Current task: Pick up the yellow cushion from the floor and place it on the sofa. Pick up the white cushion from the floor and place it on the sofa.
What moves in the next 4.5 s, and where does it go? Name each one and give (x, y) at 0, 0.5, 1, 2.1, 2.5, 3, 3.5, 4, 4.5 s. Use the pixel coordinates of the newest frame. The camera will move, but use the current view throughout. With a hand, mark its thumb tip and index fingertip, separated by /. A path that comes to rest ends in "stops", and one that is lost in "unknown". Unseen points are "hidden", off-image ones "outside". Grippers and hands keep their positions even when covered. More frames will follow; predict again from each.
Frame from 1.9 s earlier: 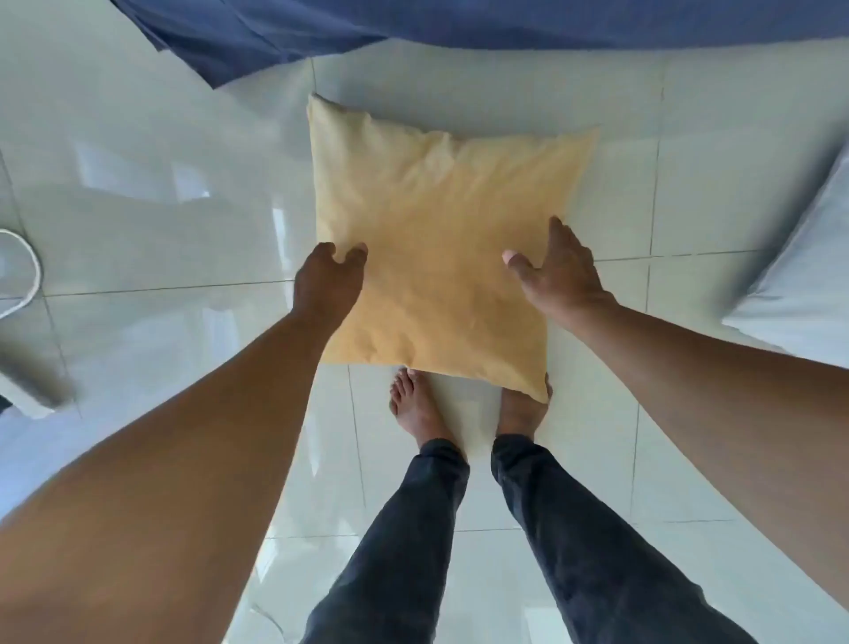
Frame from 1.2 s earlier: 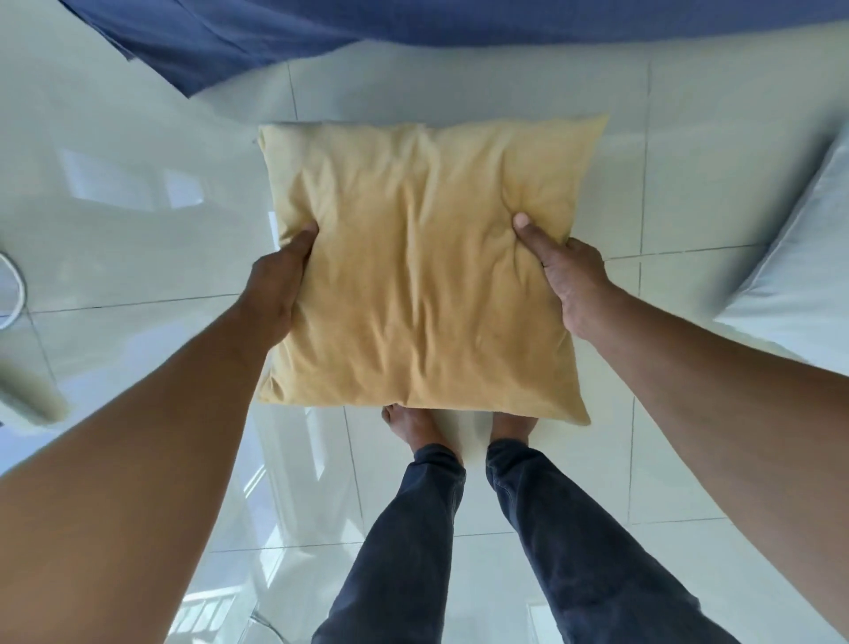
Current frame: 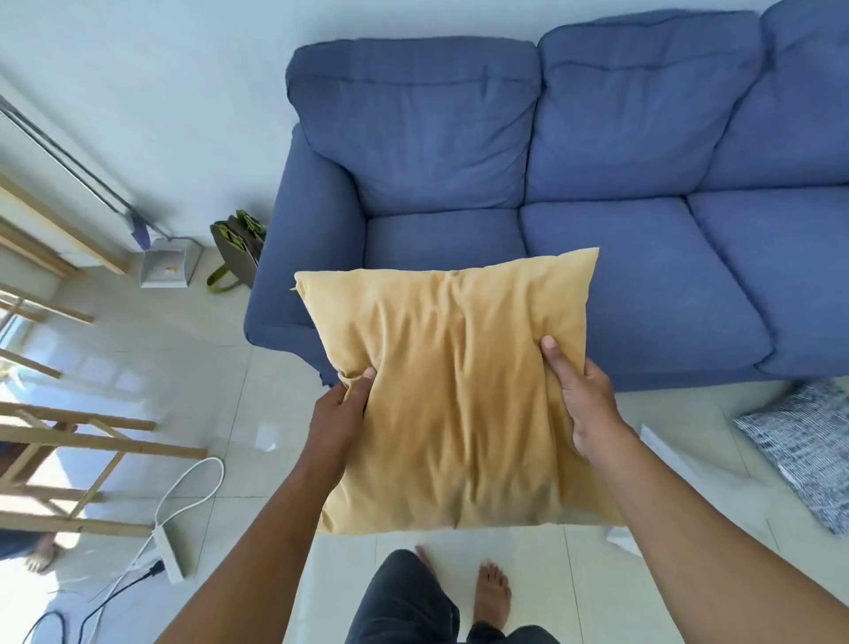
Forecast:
yellow cushion: (462, 398) (462, 298) (450, 242) (445, 214) (442, 210) (439, 213) (427, 213) stops
left hand: (372, 365)/(378, 380) (385, 257)/(393, 266) (381, 184)/(380, 186) (390, 177)/(384, 171) (370, 120)/(369, 116) (362, 130)/(357, 125) (381, 152)/(383, 154) (512, 165)/(513, 160) (688, 305)/(693, 281)
right hand: (545, 332)/(545, 344) (527, 218)/(531, 241) (495, 157)/(504, 175) (469, 155)/(481, 158) (484, 106)/(493, 105) (485, 112)/(497, 112) (504, 113)/(523, 120) (587, 188)/(613, 197) (760, 370)/(814, 390)

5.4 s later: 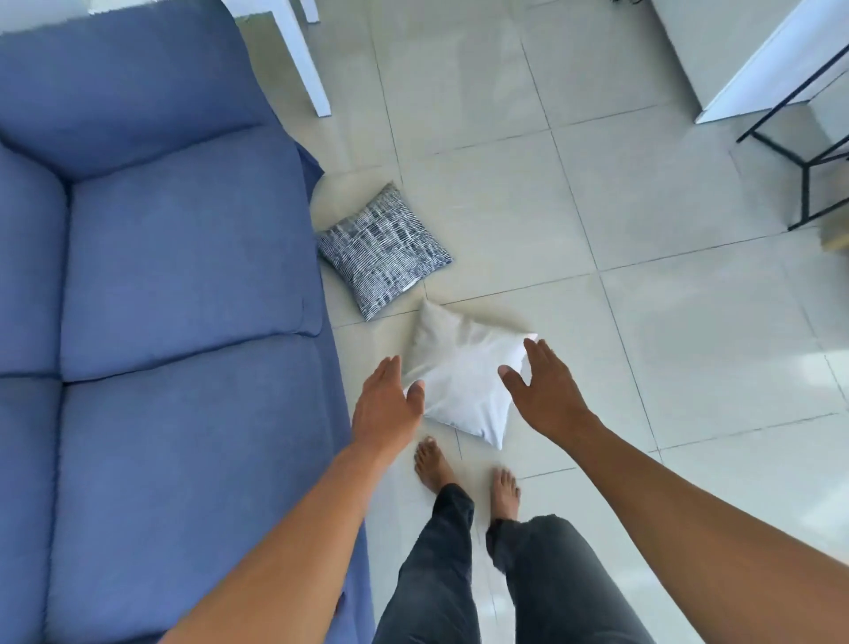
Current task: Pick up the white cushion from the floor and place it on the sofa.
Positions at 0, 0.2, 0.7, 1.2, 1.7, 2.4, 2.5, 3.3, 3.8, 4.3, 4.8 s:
white cushion: (464, 372) (464, 372) (464, 372) (463, 368) (458, 351) (388, 343) (362, 351) (152, 444) (87, 500) (20, 503) (16, 510)
left hand: (414, 380)/(392, 356) (415, 350)/(398, 336) (428, 346)/(415, 348) (432, 346)/(426, 357) (402, 323)/(405, 326) (271, 370)/(287, 368) (235, 393)/(256, 391) outside outside outside outside
right hand: (504, 366)/(530, 340) (496, 349)/(519, 333) (489, 356)/(510, 354) (493, 350)/(504, 365) (497, 306)/(507, 323) (415, 274)/(429, 280) (380, 279)/(398, 280) (6, 401)/(60, 385) outside outside outside

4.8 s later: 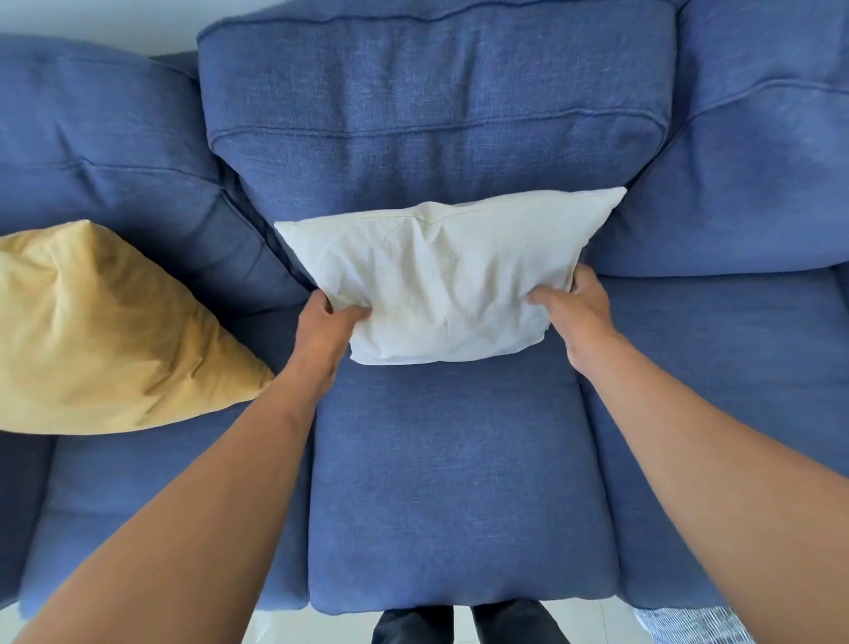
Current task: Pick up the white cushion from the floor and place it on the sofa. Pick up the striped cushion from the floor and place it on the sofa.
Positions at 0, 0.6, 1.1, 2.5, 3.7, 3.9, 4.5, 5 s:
white cushion: (448, 279) (437, 291) (443, 301) stops
black and white striped cushion: (690, 627) (690, 627) (690, 627) (690, 627) (690, 627) (723, 600) outside outside
left hand: (362, 302)/(346, 285) (311, 261)/(312, 256) (316, 294)/(306, 282) outside (724, 558)/(703, 526) (722, 549)/(682, 527) outside outside
right hand: (532, 286)/(550, 259) (576, 229)/(574, 246) (578, 266)/(586, 257) outside (771, 633)/(772, 642) (775, 620)/(753, 626) outside outside

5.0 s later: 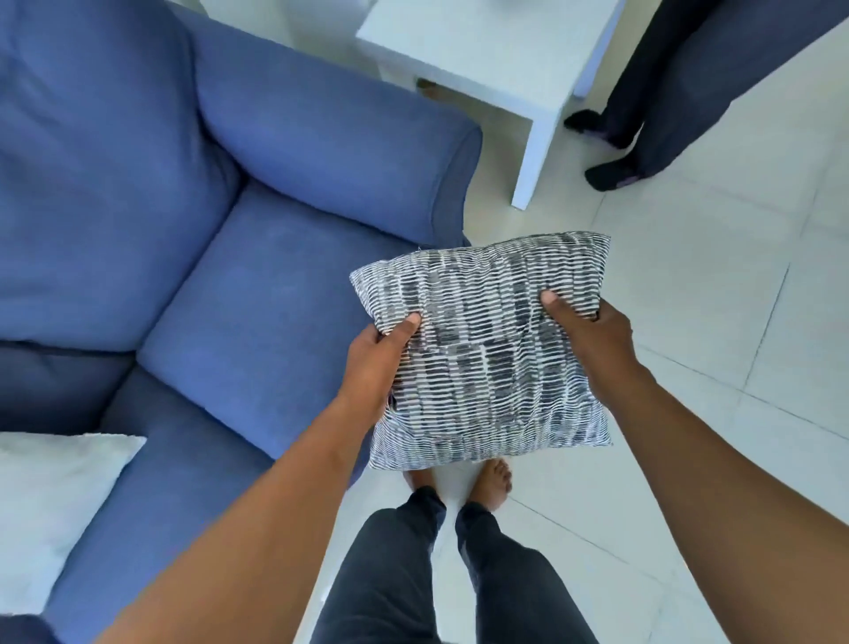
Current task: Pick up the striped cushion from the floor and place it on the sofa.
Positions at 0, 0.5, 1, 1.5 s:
black and white striped cushion: (487, 352) (311, 309) (164, 243) (107, 224)
left hand: (411, 319)/(408, 322) (220, 313)/(225, 313) (96, 283)/(92, 285) (66, 277)/(52, 278)
right hand: (541, 292)/(550, 295) (350, 229)/(380, 228) (170, 175)/(203, 170) (146, 180)/(143, 165)

